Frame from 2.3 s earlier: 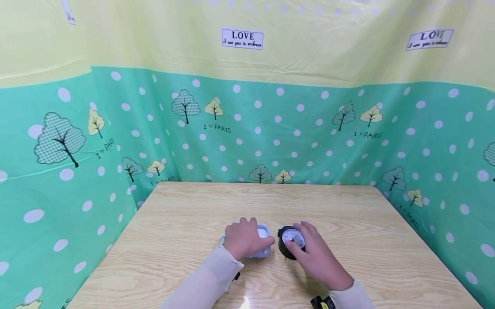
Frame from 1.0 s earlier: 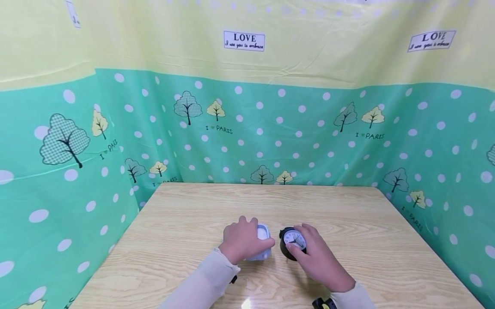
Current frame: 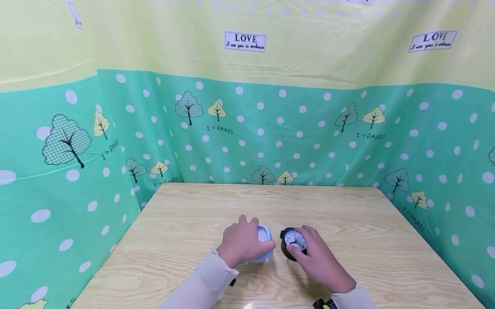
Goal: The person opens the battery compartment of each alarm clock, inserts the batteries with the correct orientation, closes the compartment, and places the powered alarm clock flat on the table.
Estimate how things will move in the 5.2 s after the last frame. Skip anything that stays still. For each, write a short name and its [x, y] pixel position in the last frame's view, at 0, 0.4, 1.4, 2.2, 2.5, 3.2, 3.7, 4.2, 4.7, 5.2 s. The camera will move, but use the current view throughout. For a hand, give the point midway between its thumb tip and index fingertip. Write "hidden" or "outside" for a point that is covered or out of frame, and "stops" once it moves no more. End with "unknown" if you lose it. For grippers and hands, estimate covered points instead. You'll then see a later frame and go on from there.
light blue square alarm clock: [259, 244] [259, 243] [260, 245] [260, 245] [260, 246] [260, 248] [259, 250] [260, 253] stops
left hand: [262, 238] [261, 237] [261, 236] [260, 239] [261, 240] [259, 243] [258, 247] [256, 252] [255, 255] [256, 258]

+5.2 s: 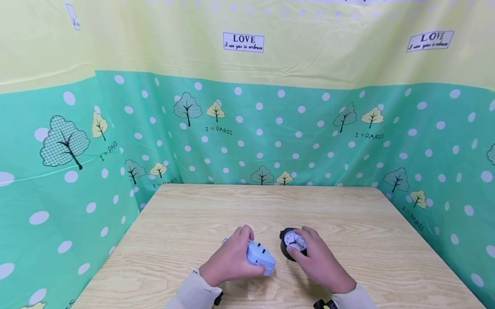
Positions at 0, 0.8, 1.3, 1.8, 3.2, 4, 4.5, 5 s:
left hand: [256, 258] [255, 261] [254, 265] [253, 266] stops

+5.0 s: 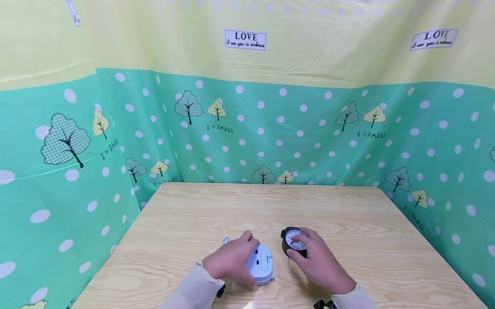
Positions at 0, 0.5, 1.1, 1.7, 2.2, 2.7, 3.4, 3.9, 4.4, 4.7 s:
right hand: [286, 246] [288, 248] [279, 254] [272, 260] [269, 262] [267, 263] stops

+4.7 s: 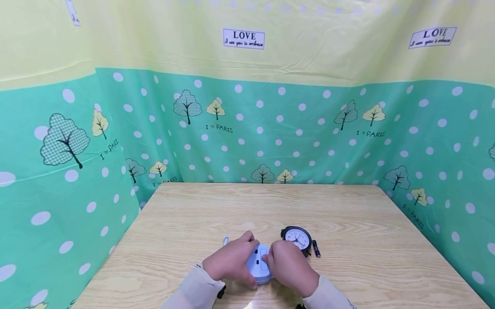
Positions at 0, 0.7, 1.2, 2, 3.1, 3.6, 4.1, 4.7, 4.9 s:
light blue battery cover: [264, 259] [264, 259] [264, 259] [264, 259] [268, 259] [271, 259] [276, 260] [280, 261] [281, 263]
right hand: [264, 263] [264, 263] [266, 261] [266, 260] [269, 259] [273, 260] [277, 261] [281, 263] [282, 265]

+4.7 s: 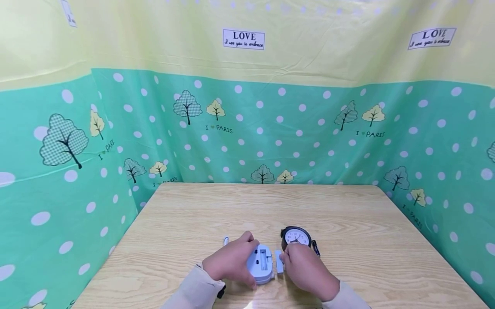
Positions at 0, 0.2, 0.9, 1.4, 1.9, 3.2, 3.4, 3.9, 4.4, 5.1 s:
light blue battery cover: [279, 261] [280, 263] [283, 268] stops
right hand: [280, 262] [282, 264] [284, 269] [283, 270] [284, 271] [285, 272] [286, 273] [285, 273] [285, 273] [280, 270]

